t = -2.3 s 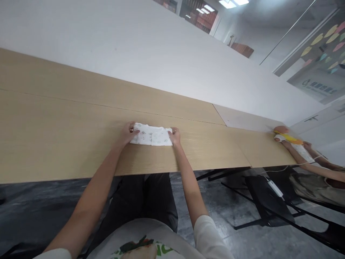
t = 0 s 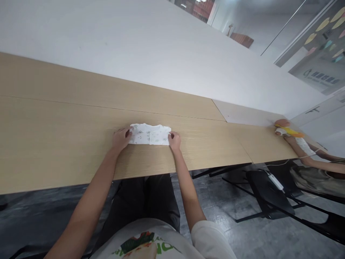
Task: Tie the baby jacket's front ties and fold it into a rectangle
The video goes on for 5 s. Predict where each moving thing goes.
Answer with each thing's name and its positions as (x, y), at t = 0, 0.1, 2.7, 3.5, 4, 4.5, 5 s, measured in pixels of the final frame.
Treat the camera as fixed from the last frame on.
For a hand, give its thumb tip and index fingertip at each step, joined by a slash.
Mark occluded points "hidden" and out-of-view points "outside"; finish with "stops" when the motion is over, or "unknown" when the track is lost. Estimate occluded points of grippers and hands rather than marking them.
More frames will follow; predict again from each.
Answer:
white patterned baby jacket: (150, 135) (150, 135) (150, 135) (150, 134) (148, 125) (151, 149) (148, 150)
left hand: (131, 132)/(131, 128) (131, 132)/(132, 128) (131, 132)/(133, 128) (136, 125)/(134, 123) (117, 100)/(114, 98) (134, 128)/(127, 130) (115, 129)/(109, 129)
right hand: (170, 135)/(168, 134) (170, 135)/(168, 134) (168, 167)/(148, 183) (168, 127)/(166, 127) (183, 110)/(185, 111) (167, 128)/(173, 129) (174, 129)/(175, 127)

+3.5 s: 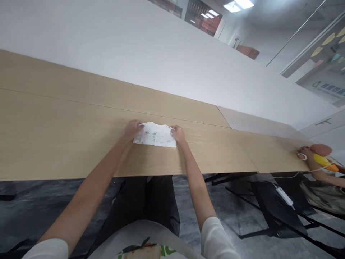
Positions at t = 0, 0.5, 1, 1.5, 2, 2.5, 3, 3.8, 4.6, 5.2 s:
white patterned baby jacket: (155, 135) (156, 125) (155, 149) (153, 151) (154, 149) (154, 150) (154, 149) (155, 145) stops
left hand: (143, 126)/(142, 124) (131, 101)/(128, 99) (141, 129)/(134, 130) (123, 128)/(118, 128) (115, 125)/(108, 127) (139, 136)/(138, 132) (153, 134)/(153, 133) (155, 130)/(156, 131) stops
right hand: (173, 130)/(171, 129) (190, 113)/(191, 114) (172, 131)/(178, 132) (179, 132)/(180, 130) (183, 130)/(183, 132) (184, 136)/(185, 136) (165, 135)/(164, 135) (159, 130)/(157, 129) stops

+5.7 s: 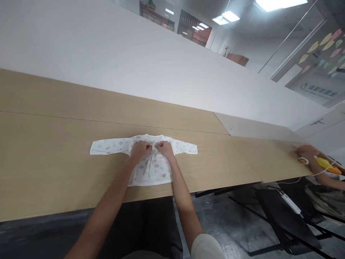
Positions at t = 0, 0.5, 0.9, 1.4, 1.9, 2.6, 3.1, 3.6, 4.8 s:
left hand: (151, 146)/(151, 149) (152, 152)/(151, 154) (153, 152)/(151, 155) (153, 152)/(152, 154) (153, 151)/(152, 153) (154, 147)/(154, 151) (152, 147)/(153, 146) (154, 159)/(152, 162) (155, 159)/(154, 161)
right hand: (156, 146)/(155, 147) (155, 153)/(153, 153) (156, 153)/(154, 153) (156, 153)/(155, 154) (157, 152)/(156, 153) (153, 147)/(153, 148) (157, 146)/(156, 145) (156, 158)/(153, 161) (156, 158)/(157, 165)

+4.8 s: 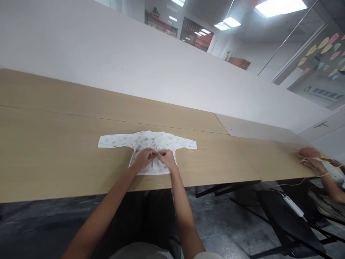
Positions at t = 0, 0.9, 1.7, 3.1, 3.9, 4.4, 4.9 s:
left hand: (157, 155)/(156, 156) (155, 156)/(155, 156) (151, 150)/(152, 147) (154, 139)/(156, 141) stops
right hand: (157, 154)/(158, 160) (158, 157)/(157, 156) (165, 149)/(165, 149) (160, 139)/(157, 137) (159, 138)/(156, 137) (158, 140)/(156, 137) (158, 139)/(158, 138)

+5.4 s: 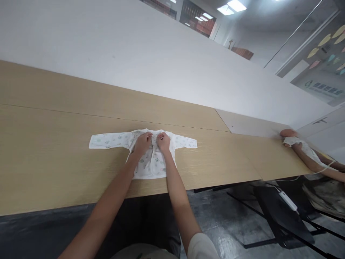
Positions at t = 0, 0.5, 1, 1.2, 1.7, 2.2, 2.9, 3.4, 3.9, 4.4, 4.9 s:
left hand: (150, 136)/(153, 136) (149, 142)/(152, 140) (155, 145)/(155, 147) (154, 144)/(156, 145) (153, 144)/(155, 144) (153, 143)/(155, 142) (152, 145)/(153, 146) (149, 148)/(152, 148) (154, 154)/(151, 158) (153, 155)/(155, 156) (153, 155)/(153, 155)
right hand: (160, 137)/(158, 136) (155, 146)/(156, 148) (158, 146)/(160, 148) (158, 145)/(159, 148) (156, 146)/(155, 147) (155, 145)/(155, 144) (156, 145)/(155, 144) (151, 147)/(155, 152) (157, 154)/(155, 156) (156, 157)/(154, 151) (155, 156)/(155, 148)

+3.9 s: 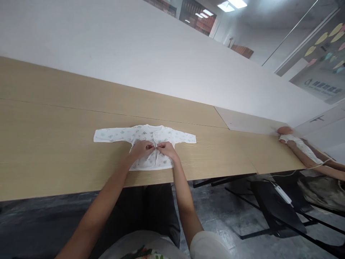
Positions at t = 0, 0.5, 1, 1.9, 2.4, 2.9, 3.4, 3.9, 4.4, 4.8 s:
left hand: (154, 148)/(151, 151) (154, 149)/(155, 150) (154, 148)/(154, 149) (153, 149)/(155, 147) (152, 146)/(155, 146) (151, 146)/(155, 143) (153, 146)/(155, 142) (146, 141)/(148, 139) (130, 132)/(127, 127) (126, 132)/(125, 126)
right hand: (157, 148)/(156, 150) (157, 150)/(155, 145) (155, 150)/(155, 143) (156, 151)/(156, 146) (156, 149)/(156, 150) (156, 151)/(152, 151) (154, 156)/(152, 151) (159, 160)/(156, 155) (174, 133)/(173, 129) (177, 134)/(176, 131)

